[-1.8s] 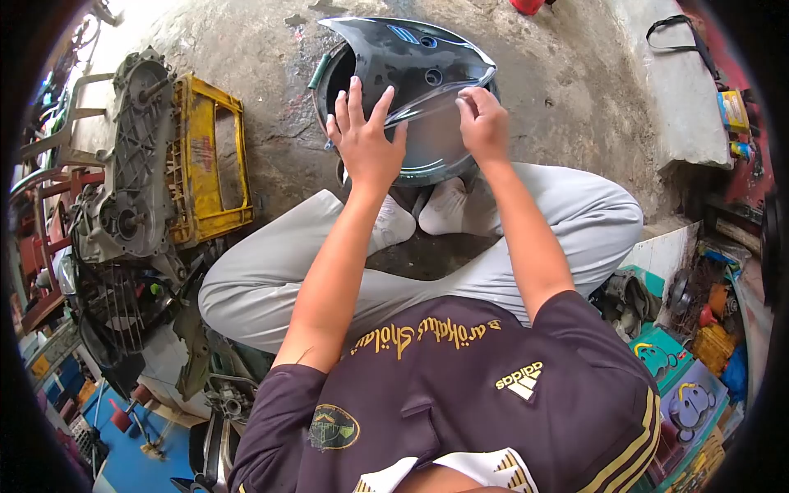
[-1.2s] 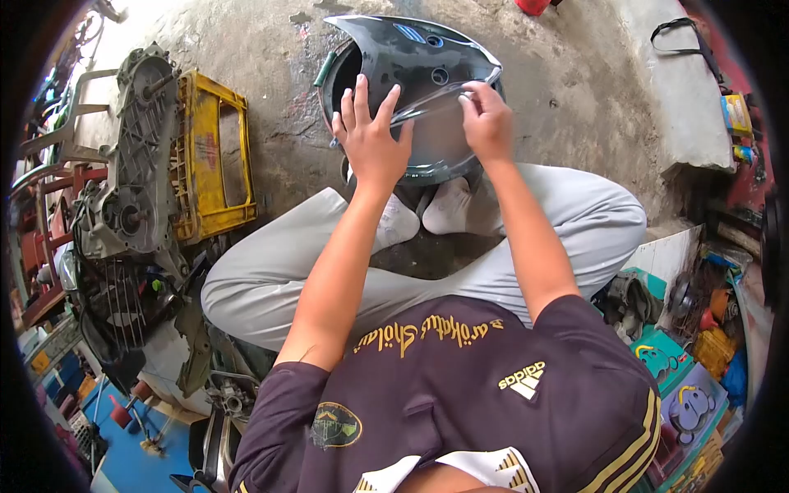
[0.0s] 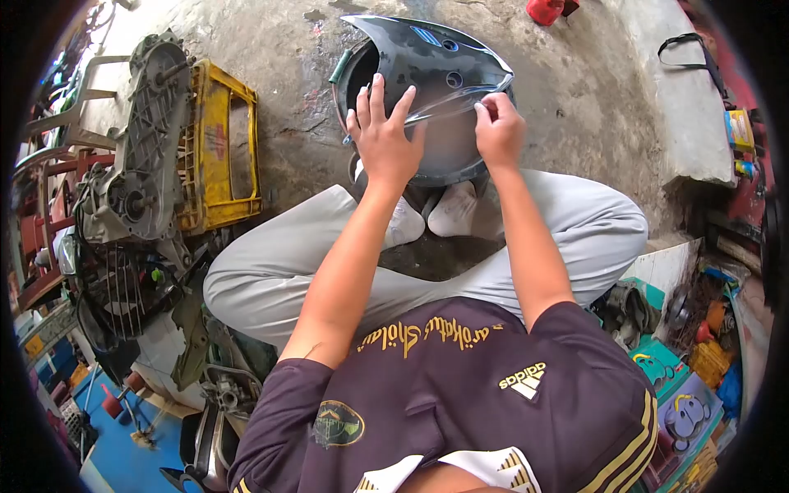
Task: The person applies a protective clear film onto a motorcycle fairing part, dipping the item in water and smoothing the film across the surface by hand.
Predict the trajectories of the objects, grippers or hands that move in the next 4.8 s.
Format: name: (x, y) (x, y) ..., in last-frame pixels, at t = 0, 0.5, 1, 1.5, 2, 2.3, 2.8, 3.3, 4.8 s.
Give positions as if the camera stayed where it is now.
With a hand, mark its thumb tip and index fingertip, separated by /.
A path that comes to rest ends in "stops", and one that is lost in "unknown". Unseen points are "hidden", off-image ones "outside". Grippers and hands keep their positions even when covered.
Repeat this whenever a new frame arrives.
dark grey motorcycle fairing panel with blue stripes: (428, 70) (428, 70) (429, 70) (428, 72) (443, 74) (448, 72) (454, 72) (446, 61) (445, 72)
left hand: (420, 126)/(413, 92) (421, 125)/(414, 90) (423, 124)/(415, 91) (422, 127)/(415, 96) (449, 141)/(438, 140) (444, 140)/(431, 137) (483, 108)/(492, 121) (494, 72)/(483, 86) (455, 116)/(452, 107)
right hand: (476, 106)/(480, 105) (474, 105)/(475, 104) (469, 108)/(471, 106) (523, 106)/(524, 94) (524, 104)/(524, 91) (520, 97)/(521, 85) (536, 85)/(539, 74) (526, 89)/(529, 79) (511, 121)/(506, 111)

